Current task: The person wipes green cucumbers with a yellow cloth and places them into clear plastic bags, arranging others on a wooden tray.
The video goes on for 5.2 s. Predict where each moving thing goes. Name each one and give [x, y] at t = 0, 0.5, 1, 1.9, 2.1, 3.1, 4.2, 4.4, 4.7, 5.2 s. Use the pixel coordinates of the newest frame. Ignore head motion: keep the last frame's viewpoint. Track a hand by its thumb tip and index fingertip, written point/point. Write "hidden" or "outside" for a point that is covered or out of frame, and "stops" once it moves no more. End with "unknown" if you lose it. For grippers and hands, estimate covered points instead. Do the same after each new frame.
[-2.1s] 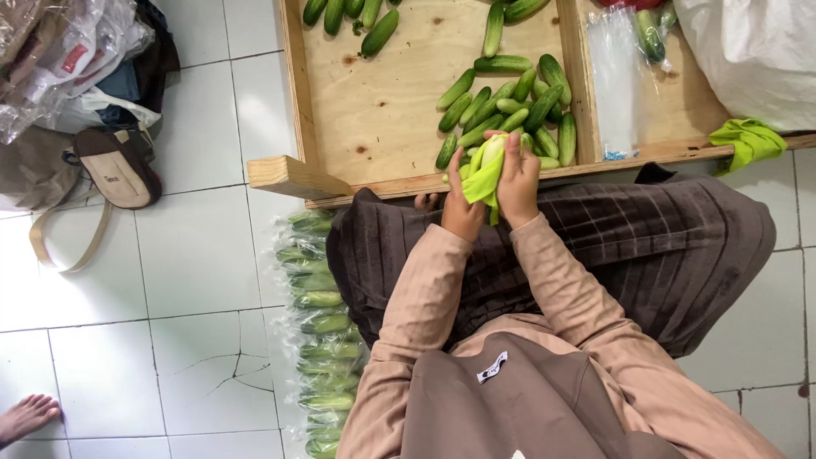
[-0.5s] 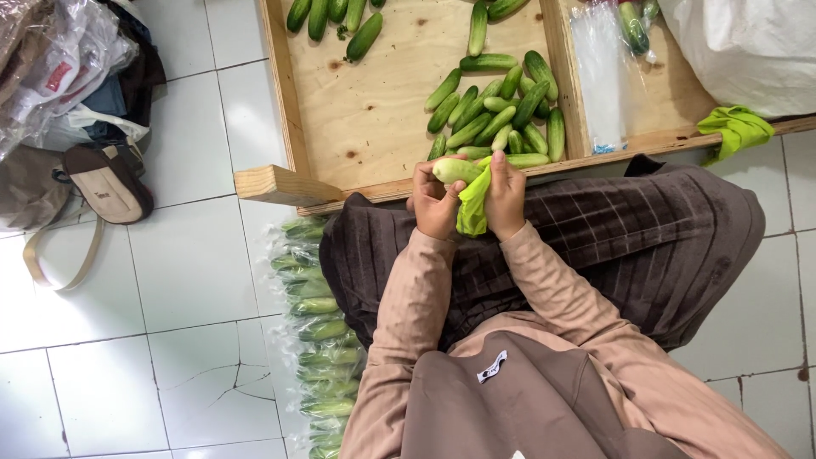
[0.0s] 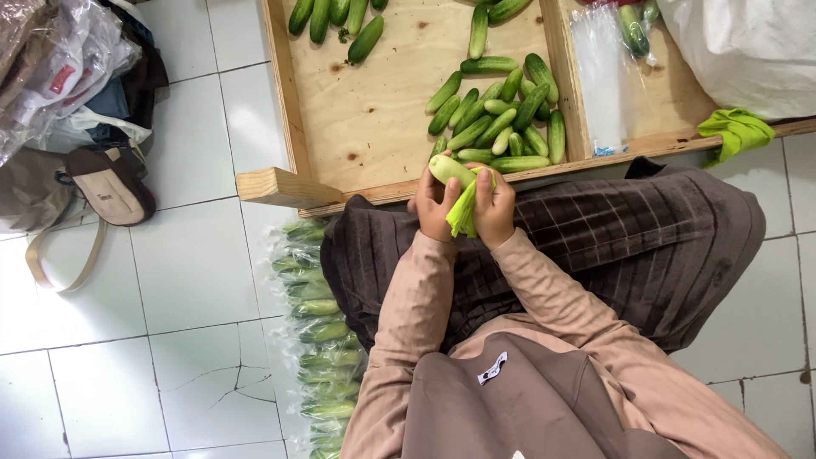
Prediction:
pale green cucumber: [454, 172] [452, 173] [456, 178] [470, 166] [472, 164] [458, 161] [490, 161] [459, 176] [455, 182] [444, 179]
yellow-green cloth: [464, 208] [470, 197] [458, 171] [461, 177] [462, 177] [461, 187] [473, 186] [474, 212] stops
left hand: [456, 178]/[444, 155] [451, 185]/[433, 164] [466, 189]/[447, 176] [462, 180]/[441, 155] [473, 187]/[455, 160] [433, 182]/[446, 168] [446, 186]/[449, 203] [458, 186]/[451, 159] [465, 191]/[453, 159] [446, 186]/[426, 164]
right hand: [487, 168]/[467, 164] [489, 164]/[474, 165] [455, 190]/[460, 143] [466, 178]/[467, 139] [466, 175]/[466, 143] [456, 182]/[455, 148] [494, 161]/[474, 158] [476, 163]/[470, 193] [474, 162]/[471, 182] [475, 163]/[461, 188]

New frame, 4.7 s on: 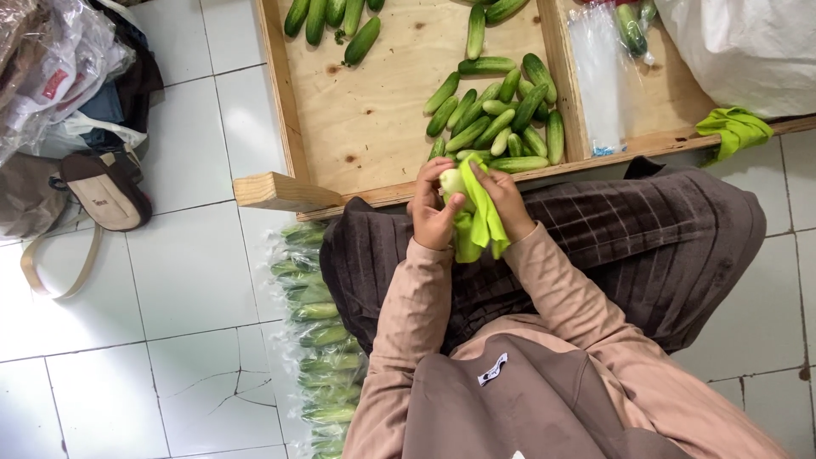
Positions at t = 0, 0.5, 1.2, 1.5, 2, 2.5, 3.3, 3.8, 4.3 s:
pale green cucumber: [453, 184] [441, 180] [433, 178] [442, 181] [458, 191] [464, 189] [409, 200] [301, 241] [253, 249]
yellow-green cloth: [478, 213] [474, 214] [468, 213] [470, 209] [483, 210] [477, 216] [458, 187] [342, 203] [271, 195]
left hand: [462, 193]/[450, 160] [443, 188]/[423, 165] [417, 179]/[413, 163] [451, 192]/[426, 171] [477, 204]/[460, 178] [477, 206]/[464, 170] [422, 185]/[409, 168] [314, 214]/[300, 221] [244, 225]/[234, 230]
right hand: [471, 163]/[469, 183] [472, 164]/[458, 189] [457, 207]/[458, 156] [471, 178]/[461, 171] [468, 169]/[465, 182] [472, 162]/[475, 194] [440, 182]/[442, 176] [355, 209]/[354, 193] [258, 176]/[253, 166]

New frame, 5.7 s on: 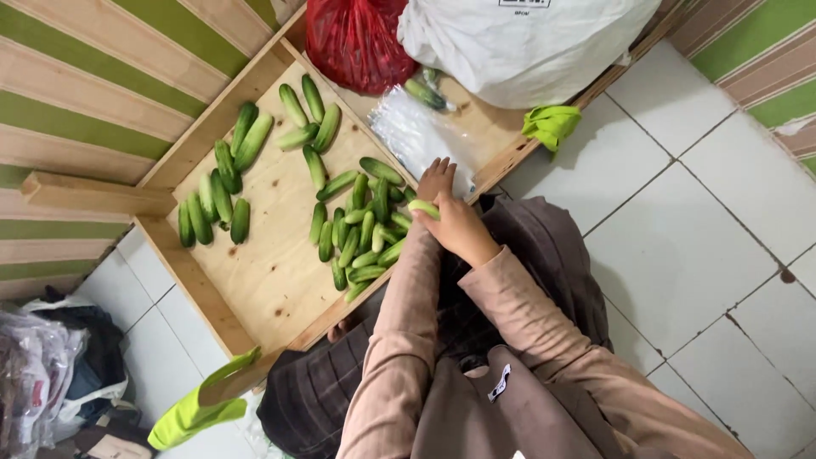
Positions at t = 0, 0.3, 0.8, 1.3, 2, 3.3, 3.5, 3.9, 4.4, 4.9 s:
pale green cucumber: [425, 209] [430, 207] [431, 199] [431, 200] [450, 214] [353, 265] [351, 265] [336, 299] [327, 299] [311, 320]
clear plastic bag: hidden hidden hidden [448, 172] [366, 217] [340, 297] [331, 297] [324, 312] [336, 316] [342, 326]
left hand: [448, 180]/[456, 164] [451, 182]/[454, 171] [450, 174]/[445, 172] [444, 192]/[447, 192] [328, 226]/[335, 215] [341, 303]/[328, 298] [334, 306]/[319, 307] [328, 312]/[316, 323] [340, 314]/[330, 318] [326, 310]/[330, 305]
right hand: [414, 213]/[435, 207] [417, 208]/[438, 204] [422, 201]/[443, 200] [422, 200]/[441, 200] [423, 218]/[434, 210] [338, 290]/[342, 258] [345, 285]/[343, 251] [347, 315]/[325, 292] [340, 309]/[317, 294] [316, 327]/[299, 304]

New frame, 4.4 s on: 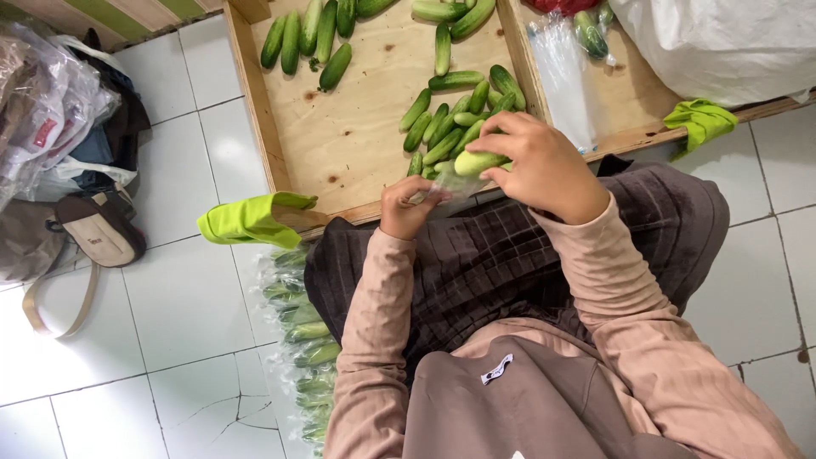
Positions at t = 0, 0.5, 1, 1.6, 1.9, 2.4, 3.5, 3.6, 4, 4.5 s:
pale green cucumber: [481, 161] [460, 171] [460, 168] [436, 180] [427, 182] [423, 181] [432, 193] [434, 199] [441, 218] [449, 239]
clear plastic bag: [449, 191] [445, 204] [445, 212] [427, 208] [423, 204] [420, 196] [430, 191] [433, 190] [452, 183] [454, 199]
left hand: [452, 192]/[444, 190] [438, 182]/[443, 179] [447, 189]/[442, 173] [418, 175]/[415, 172] [400, 172]/[402, 173] [399, 175]/[399, 177] [420, 201]/[409, 149] [464, 208]/[429, 154] [467, 194]/[457, 199] [470, 209]/[461, 227]
right hand: [486, 177]/[475, 150] [463, 181]/[456, 150] [471, 179]/[463, 163] [432, 186]/[434, 154] [419, 202]/[418, 155] [433, 180]/[439, 176] [432, 180]/[428, 179] [429, 178]/[426, 181] [461, 138]/[459, 143] [437, 210]/[429, 197]

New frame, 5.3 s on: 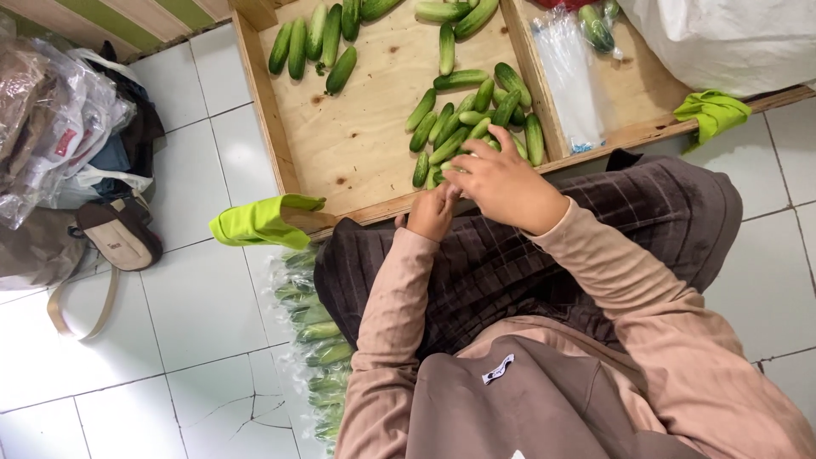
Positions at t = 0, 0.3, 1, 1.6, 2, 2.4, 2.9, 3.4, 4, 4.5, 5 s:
pale green cucumber: hidden hidden hidden hidden [505, 196] [497, 182] hidden hidden hidden hidden [464, 212]
clear plastic bag: [450, 189] [456, 195] [467, 183] [484, 178] [498, 190] [493, 180] [453, 171] [440, 173] [448, 172] [452, 188] [460, 205]
left hand: [459, 188]/[454, 197] [456, 197]/[450, 200] [475, 201]/[460, 194] [498, 198]/[485, 193] [481, 153]/[474, 167] [459, 151]/[454, 159] [448, 171]/[442, 175] [445, 176]/[440, 170] [451, 177]/[448, 170] [465, 189]/[456, 180] [461, 193]/[455, 184]
right hand: [462, 189]/[452, 177] [467, 194]/[475, 192] [466, 170]/[459, 177] [471, 169]/[466, 170] [464, 174]/[451, 177] [451, 182]/[457, 187] [449, 180]/[451, 178] [451, 185]/[449, 180] [455, 180]/[454, 181] [459, 178]/[460, 182] [460, 180]/[449, 173]

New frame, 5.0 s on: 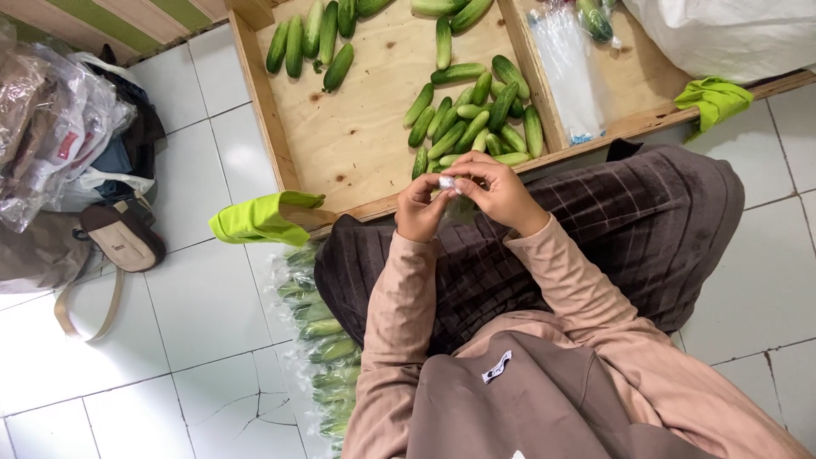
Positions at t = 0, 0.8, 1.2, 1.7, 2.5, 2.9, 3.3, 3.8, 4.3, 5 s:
pale green cucumber: [459, 209] [445, 202] [447, 204] [452, 203] [457, 201] [458, 205] [453, 212] [452, 212] [418, 193] [256, 274]
clear plastic bag: [455, 201] [441, 194] [444, 199] [452, 197] [456, 196] [456, 199] [454, 201] [454, 200] [410, 188] [248, 281]
left hand: [456, 190]/[450, 181] [437, 175]/[432, 172] [444, 181]/[436, 178] [454, 185]/[450, 166] [451, 188]/[447, 181] [456, 187]/[449, 181] [459, 187]/[451, 179] [462, 189]/[451, 175] [394, 181]/[373, 175] [248, 270]/[232, 286]
right hand: [454, 177]/[443, 170] [441, 180]/[439, 182] [441, 177]/[437, 179] [454, 163]/[451, 173] [447, 168]/[446, 178] [453, 164]/[447, 176] [455, 159]/[453, 170] [457, 156]/[454, 164] [415, 218]/[408, 184] [387, 240]/[372, 215]

